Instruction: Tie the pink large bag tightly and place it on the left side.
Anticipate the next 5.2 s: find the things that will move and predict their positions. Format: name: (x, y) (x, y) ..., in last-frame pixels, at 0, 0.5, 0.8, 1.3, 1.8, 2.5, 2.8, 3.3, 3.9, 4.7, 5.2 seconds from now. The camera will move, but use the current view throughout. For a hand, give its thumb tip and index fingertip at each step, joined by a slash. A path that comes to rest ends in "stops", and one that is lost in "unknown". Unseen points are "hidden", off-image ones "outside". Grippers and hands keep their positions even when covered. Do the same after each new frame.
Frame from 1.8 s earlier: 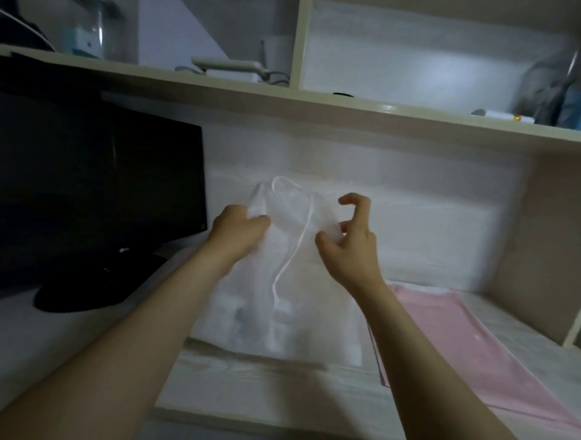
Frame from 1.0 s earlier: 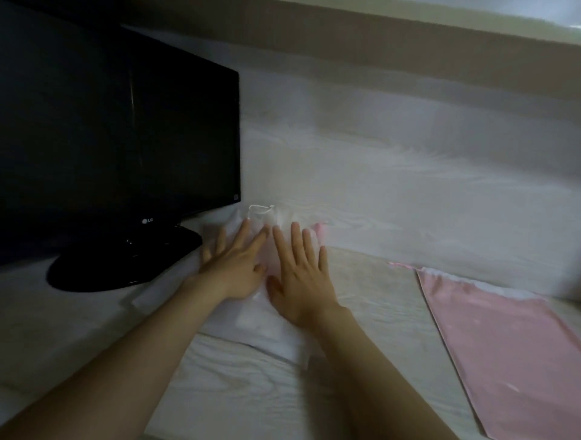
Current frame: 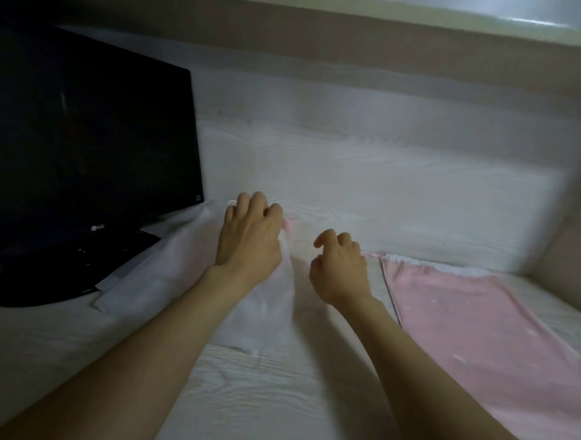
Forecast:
large pink drawstring bag: (472, 336) (472, 336) (464, 331) (371, 248) (374, 267) (369, 247) (364, 248) (370, 252) (365, 252) (355, 254) (356, 253)
left hand: (262, 243)/(270, 231) (342, 274)/(340, 280) (334, 265)/(339, 267) (332, 252)/(320, 199) (314, 242)/(326, 233) (308, 267)/(315, 257) (322, 257)/(305, 249) (298, 228)/(291, 248) (276, 239)/(286, 238) (290, 223)/(281, 224) (294, 237)/(280, 266)
right hand: (320, 261)/(319, 245) (383, 285)/(379, 274) (398, 274)/(394, 254) (399, 264)/(390, 239) (413, 275)/(410, 249) (426, 230)/(445, 218) (420, 235)/(411, 238) (448, 234)/(430, 238) (441, 260)/(436, 241) (427, 288)/(425, 261) (433, 271)/(436, 260)

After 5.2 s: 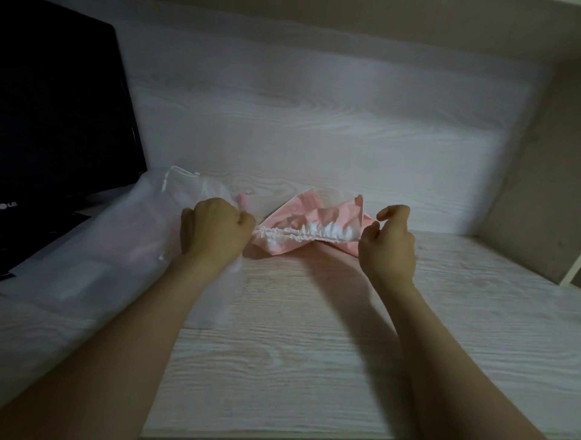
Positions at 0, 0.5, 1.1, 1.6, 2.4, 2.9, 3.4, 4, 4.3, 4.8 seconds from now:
large pink drawstring bag: (316, 225) (323, 228) (322, 235) (325, 232) (327, 234) (322, 239) (321, 241) (318, 253) (315, 258) (319, 252)
left hand: (241, 205)/(226, 236) (201, 208)/(195, 221) (297, 258)/(265, 255) (286, 226)/(272, 239) (267, 235)/(269, 237) (249, 243)/(267, 217) (280, 203)/(258, 195) (282, 225)/(310, 200) (299, 241)/(323, 198) (290, 238)/(291, 246)
right hand: (381, 230)/(383, 219) (402, 253)/(404, 237) (375, 238)/(379, 241) (382, 212)/(385, 211) (310, 274)/(307, 267) (314, 264)/(312, 274) (312, 249)/(322, 269) (313, 229)/(301, 248) (312, 233)/(302, 238) (347, 233)/(344, 230)

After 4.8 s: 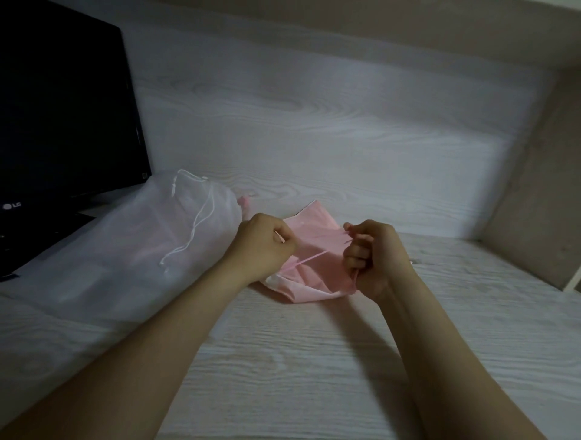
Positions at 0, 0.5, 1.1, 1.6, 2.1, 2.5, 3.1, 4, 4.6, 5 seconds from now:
large pink drawstring bag: (322, 256) (324, 258) (313, 266) (311, 274) (319, 260) (320, 261) (320, 259) (325, 253) (335, 256) (335, 255)
left hand: (294, 241)/(294, 250) (295, 252)/(299, 258) (300, 238)/(301, 252) (289, 232)/(289, 242) (269, 224)/(271, 229) (265, 234)/(272, 227) (285, 226)/(278, 236) (255, 203)/(248, 223) (293, 255)/(273, 256) (282, 252)/(272, 263)
right hand: (351, 237)/(348, 233) (381, 207)/(373, 198) (316, 216)/(303, 208) (271, 239)/(285, 222) (291, 234)/(290, 240) (287, 237)/(283, 242) (307, 214)/(295, 225) (327, 217)/(334, 239) (309, 228)/(308, 245) (300, 229)/(307, 242)

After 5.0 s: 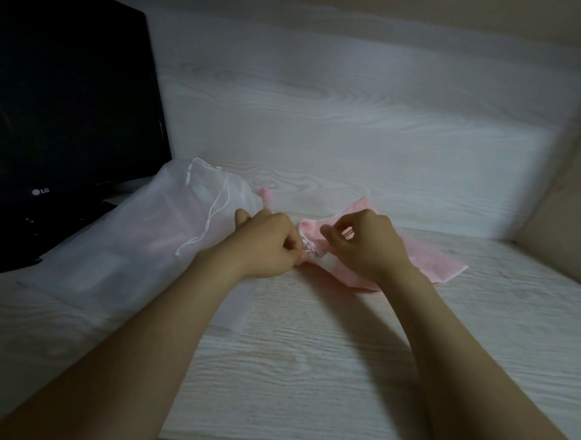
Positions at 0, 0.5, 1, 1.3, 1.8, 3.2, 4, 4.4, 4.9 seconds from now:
large pink drawstring bag: (361, 252) (363, 254) (367, 253) (362, 253) (356, 266) (360, 259) (360, 263) stops
left hand: (304, 246)/(294, 258) (297, 241)/(284, 255) (307, 199)/(306, 216) (302, 191)/(292, 207) (307, 211)/(313, 230) (314, 250)/(312, 267) (316, 222)/(317, 238) (306, 240)/(308, 216) (316, 226)/(324, 218)
right hand: (324, 223)/(330, 237) (343, 226)/(359, 241) (347, 228)/(351, 241) (330, 229)/(350, 245) (319, 213)/(316, 217) (370, 200)/(358, 187) (311, 232)/(310, 221) (321, 225)/(311, 228) (324, 220)/(317, 227)

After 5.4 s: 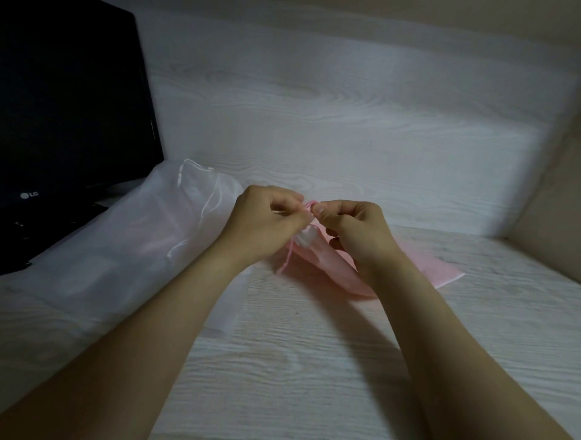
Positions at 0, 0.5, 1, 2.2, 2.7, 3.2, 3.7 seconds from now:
large pink drawstring bag: (352, 261) (354, 260) (353, 260) (400, 252) (436, 218) (285, 227) (201, 231)
left hand: (306, 216)/(309, 215) (262, 148)/(266, 170) (254, 193)/(249, 199) (260, 220)/(290, 185) (328, 172)/(312, 140) outside/(254, 19) (152, 131)/(152, 99)
right hand: (318, 209)/(313, 219) (323, 212)/(321, 221) (335, 224)/(332, 228) (339, 246)/(334, 244) (472, 113)/(452, 72) (492, 47)/(503, 29) (249, 160)/(275, 125)

